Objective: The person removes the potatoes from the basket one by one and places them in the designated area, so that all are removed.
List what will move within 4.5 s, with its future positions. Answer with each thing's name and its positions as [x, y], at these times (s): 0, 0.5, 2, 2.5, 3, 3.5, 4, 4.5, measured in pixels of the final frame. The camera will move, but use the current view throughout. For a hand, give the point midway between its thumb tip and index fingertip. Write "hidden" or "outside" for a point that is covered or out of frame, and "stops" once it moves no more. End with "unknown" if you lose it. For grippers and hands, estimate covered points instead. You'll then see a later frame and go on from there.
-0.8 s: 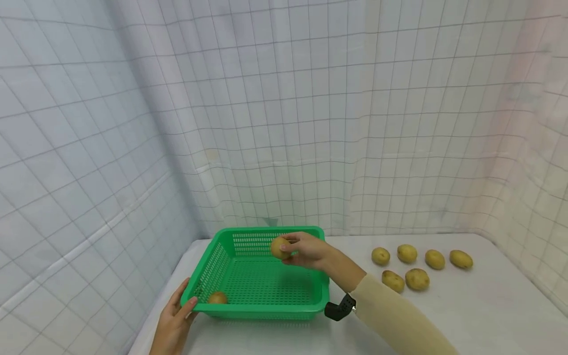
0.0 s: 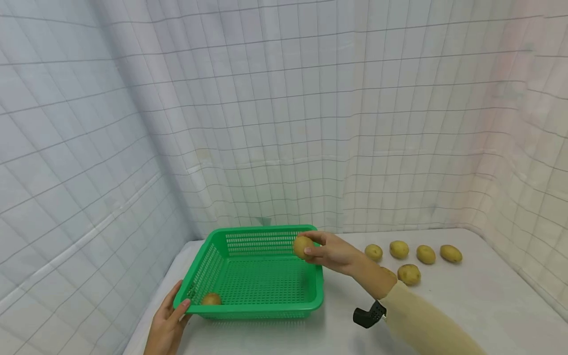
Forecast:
large yellow potato: [303, 247] [324, 251] [450, 281] [444, 281] [442, 279] [446, 282] stops
right hand: [291, 243] [312, 248] [432, 278] [432, 276] [433, 271] [432, 264] [411, 254] [390, 250]

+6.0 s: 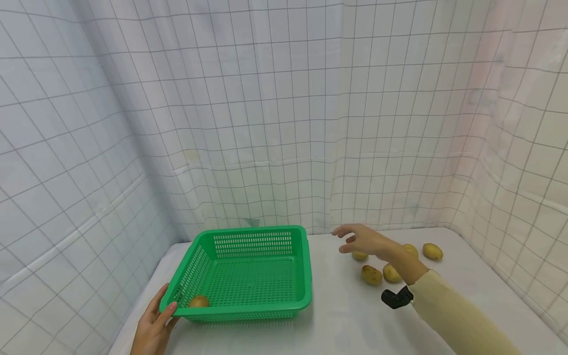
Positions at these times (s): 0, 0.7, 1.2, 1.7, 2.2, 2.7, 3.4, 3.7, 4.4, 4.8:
right hand: [325, 242] [300, 242] [285, 243] [267, 249] [249, 254] [236, 261] [209, 282] [199, 289] [197, 304] [196, 308]

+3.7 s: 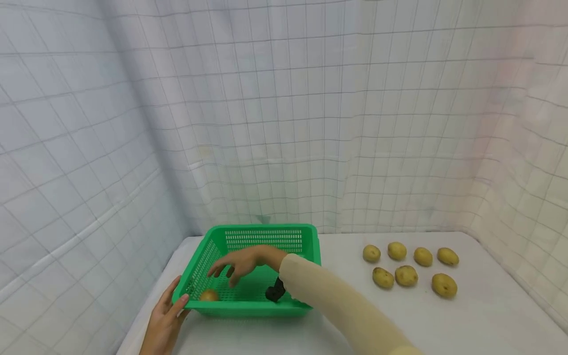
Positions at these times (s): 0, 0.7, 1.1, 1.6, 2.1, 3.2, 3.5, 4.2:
small yellow potato: [209, 297] [209, 297] [218, 298] [218, 291] [226, 277] [245, 263] [255, 258] [277, 255]
right hand: [210, 282] [207, 297] [207, 300] [208, 293] [215, 279] [235, 263] [245, 260] [265, 256]

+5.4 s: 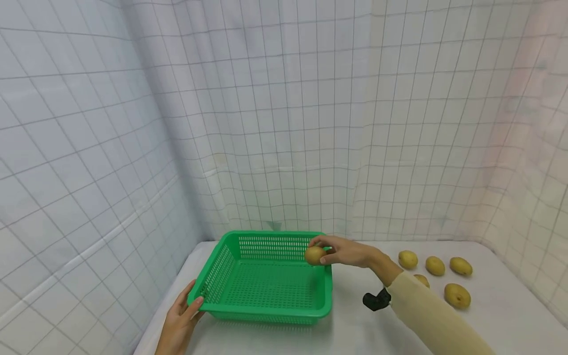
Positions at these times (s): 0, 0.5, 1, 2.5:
small yellow potato: [315, 255] [330, 256] [350, 256] [438, 262]
right hand: [305, 254] [320, 254] [340, 255] [422, 259]

